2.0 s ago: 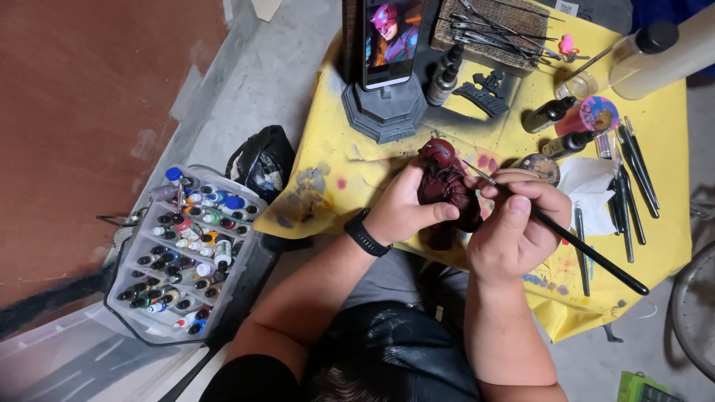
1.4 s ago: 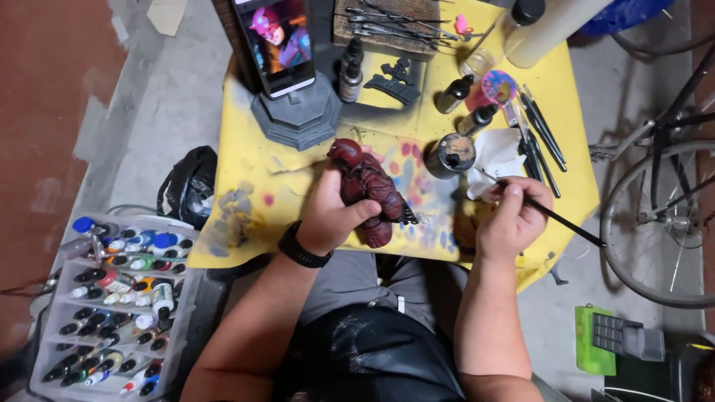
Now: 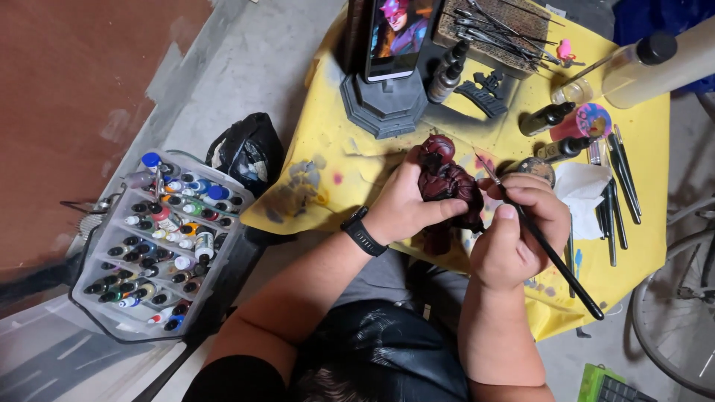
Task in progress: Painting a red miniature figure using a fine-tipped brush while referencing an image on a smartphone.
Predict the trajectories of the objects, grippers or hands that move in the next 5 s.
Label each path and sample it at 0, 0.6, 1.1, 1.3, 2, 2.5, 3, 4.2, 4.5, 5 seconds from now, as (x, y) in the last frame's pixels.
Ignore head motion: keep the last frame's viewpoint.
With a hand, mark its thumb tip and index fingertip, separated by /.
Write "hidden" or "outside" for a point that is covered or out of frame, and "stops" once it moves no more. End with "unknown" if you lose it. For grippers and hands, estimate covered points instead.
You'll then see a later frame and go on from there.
long black fine-tipped paintbrush: (540, 237) (535, 237) (533, 268) (525, 272) (516, 271) (510, 268) stops
left hand: (467, 205)/(441, 154) (465, 208)/(447, 156) (463, 228)/(456, 176) (458, 233)/(461, 163) (460, 236)/(464, 160) (456, 233)/(461, 158) (457, 234)/(462, 160) (457, 234)/(461, 160) stops
right hand: (511, 203)/(517, 195) (502, 192)/(513, 188) (487, 223)/(493, 215) (483, 225)/(490, 220) (477, 223)/(484, 218) (470, 222)/(478, 216) stops

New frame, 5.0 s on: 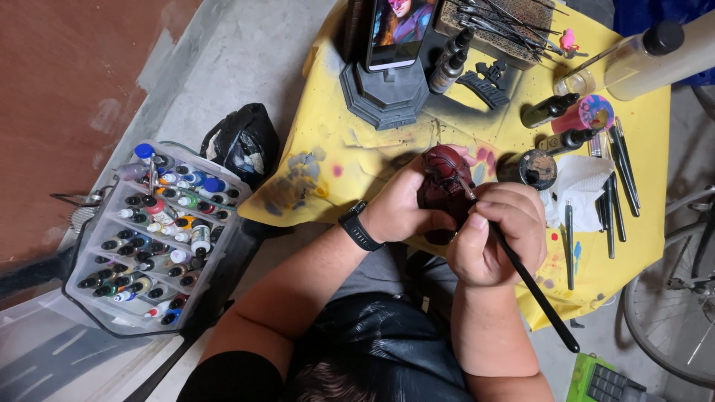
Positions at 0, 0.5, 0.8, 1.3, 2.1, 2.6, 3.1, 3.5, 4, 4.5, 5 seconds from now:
long black fine-tipped paintbrush: (515, 261) (523, 268) (528, 250) (520, 244) (520, 246) (518, 245) (537, 230) (525, 223) (521, 223) stops
left hand: (457, 223)/(463, 153) (461, 227)/(463, 160) (466, 214)/(459, 163) (468, 214)/(458, 165) (468, 212)/(456, 167) (470, 212)/(458, 166) (466, 199)/(449, 157) (467, 195)/(451, 154) stops
right hand: (475, 212)/(481, 208) (481, 217)/(484, 213) (489, 205)/(491, 202) (480, 200)/(486, 197) (480, 203)/(486, 199) (477, 202)/(483, 198) (493, 189)/(499, 183) (481, 182)/(489, 179) stops

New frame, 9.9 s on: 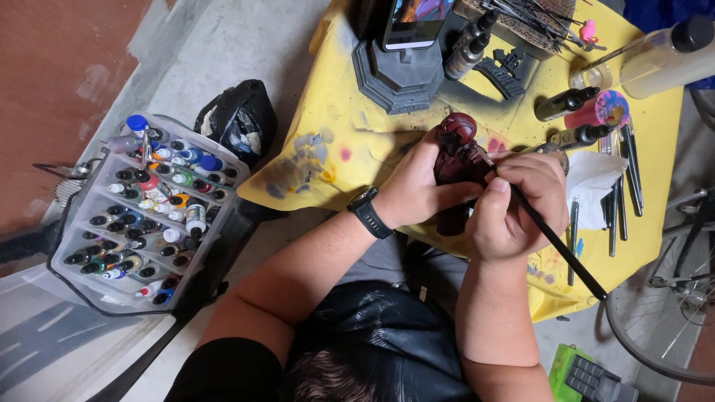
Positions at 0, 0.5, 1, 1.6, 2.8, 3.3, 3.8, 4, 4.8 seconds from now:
dark red miniature figure: (459, 166) (460, 167) (458, 166) (458, 166) (460, 166) (460, 173) (473, 181) (473, 183) (477, 191)
long black fine-tipped paintbrush: (538, 221) (538, 220) (533, 221) (532, 221) (548, 220) (605, 237) (582, 232) (584, 237) (558, 269)
left hand: (484, 189)/(470, 140) (485, 188)/(471, 141) (482, 188)/(471, 137) (482, 188)/(470, 139) (484, 186)/(469, 140) (469, 173)/(462, 147) (485, 194)/(495, 130) (473, 197)/(490, 139) (473, 217)/(502, 150)
right hand: (498, 176)/(502, 172) (497, 175)/(504, 172) (491, 176)/(496, 175) (491, 177)/(495, 176) (509, 175)/(513, 174) (567, 189)/(570, 189) (547, 188)/(549, 189) (540, 189)/(542, 192) (519, 215)/(523, 212)

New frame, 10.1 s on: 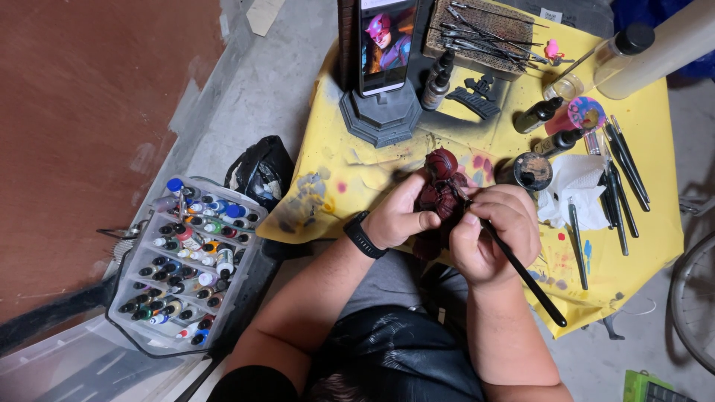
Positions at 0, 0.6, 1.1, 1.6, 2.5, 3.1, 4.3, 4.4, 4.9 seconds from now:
long black fine-tipped paintbrush: (509, 256) (602, 249) (646, 235) (619, 196) (559, 229) (533, 245) (526, 242) stops
left hand: (452, 222)/(455, 161) (431, 211)/(462, 175) (433, 199)/(454, 168) (440, 201)/(450, 172) (445, 201)/(459, 175) (462, 220)/(458, 190) (463, 216)/(456, 191) stops
right hand: (470, 207)/(474, 209) (567, 215)/(575, 208) (608, 202)/(597, 200) (583, 177)/(575, 185) (520, 194)/(527, 191) (498, 208)/(503, 206) (491, 203)/(498, 200) stops

